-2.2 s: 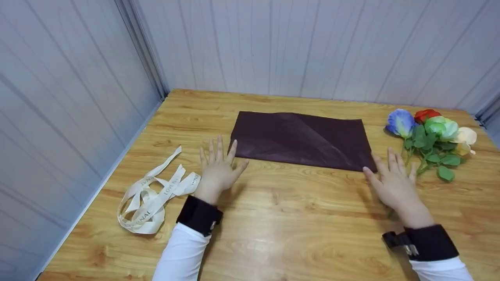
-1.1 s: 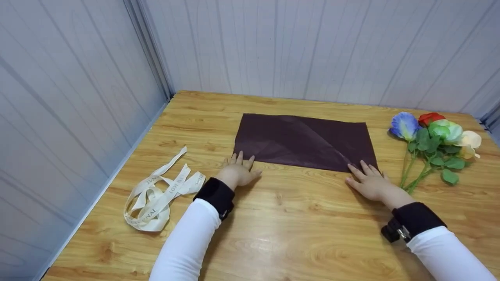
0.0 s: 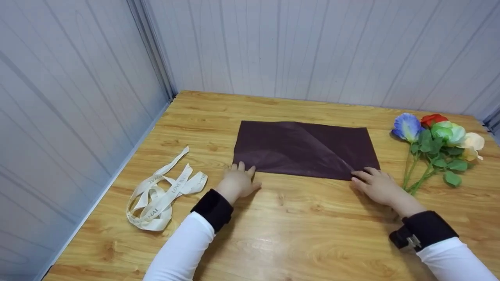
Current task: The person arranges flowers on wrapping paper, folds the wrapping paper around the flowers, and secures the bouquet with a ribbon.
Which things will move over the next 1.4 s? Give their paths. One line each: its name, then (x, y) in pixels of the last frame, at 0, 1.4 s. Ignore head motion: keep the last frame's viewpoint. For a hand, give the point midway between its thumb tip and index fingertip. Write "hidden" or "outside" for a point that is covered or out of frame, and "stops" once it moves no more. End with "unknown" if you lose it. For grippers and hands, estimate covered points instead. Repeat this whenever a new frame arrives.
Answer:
left hand: (256, 173) (245, 166)
right hand: (348, 175) (375, 157)

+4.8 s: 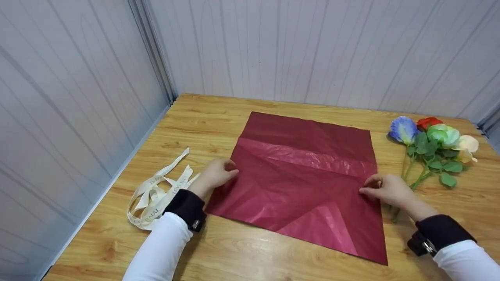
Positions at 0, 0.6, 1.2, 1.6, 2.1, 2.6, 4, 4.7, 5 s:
left hand: (236, 169) (263, 197) (260, 196) (254, 189) (252, 183) (258, 190) (260, 183) stops
right hand: (359, 187) (346, 182) (346, 184) (346, 183) (343, 185) (340, 186) stops

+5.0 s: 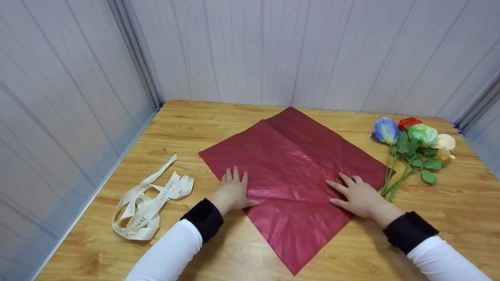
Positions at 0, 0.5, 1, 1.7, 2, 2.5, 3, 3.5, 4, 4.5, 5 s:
pale green rose: (409, 154) (409, 154) (409, 154) (409, 154) (411, 155) (409, 153) (406, 135) (352, 117) (311, 128) (296, 136) (285, 134)
left hand: (251, 186) (256, 199) (257, 201) unknown
right hand: (326, 189) (325, 189) (327, 197) (387, 190) (388, 191) (391, 188) (387, 173) (336, 153) (299, 162) stops

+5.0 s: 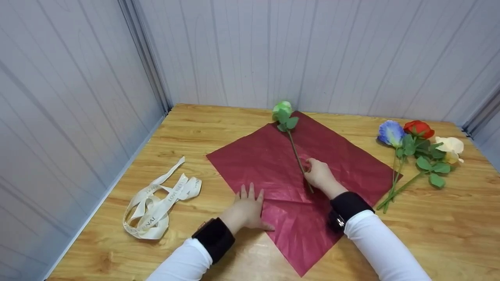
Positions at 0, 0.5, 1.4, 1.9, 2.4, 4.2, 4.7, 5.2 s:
cream rose: (432, 165) (432, 165) (432, 165) (432, 165) (432, 165) hidden (409, 118) (344, 114)
right hand: (304, 169) (303, 181) (311, 172) (369, 182) (391, 186) unknown

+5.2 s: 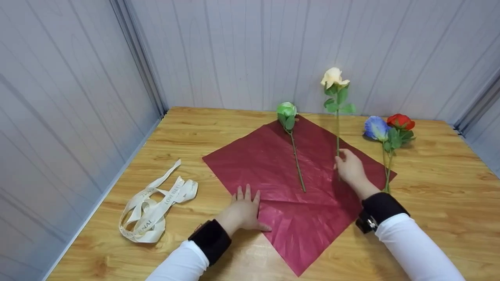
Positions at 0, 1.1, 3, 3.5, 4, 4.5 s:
cream rose: (337, 114) (306, 139) stops
right hand: (336, 152) (307, 169) (374, 166) (385, 185) (389, 186) (392, 184)

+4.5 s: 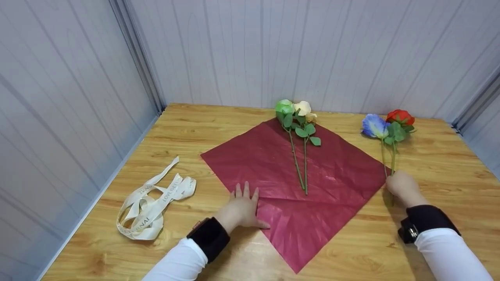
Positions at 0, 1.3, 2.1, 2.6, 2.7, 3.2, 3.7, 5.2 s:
red rose: (395, 140) (347, 104) (305, 125) (302, 131) (302, 132) stops
right hand: (390, 182) (340, 148) (307, 162) (304, 167) (304, 168) (302, 173) (303, 174) (361, 177)

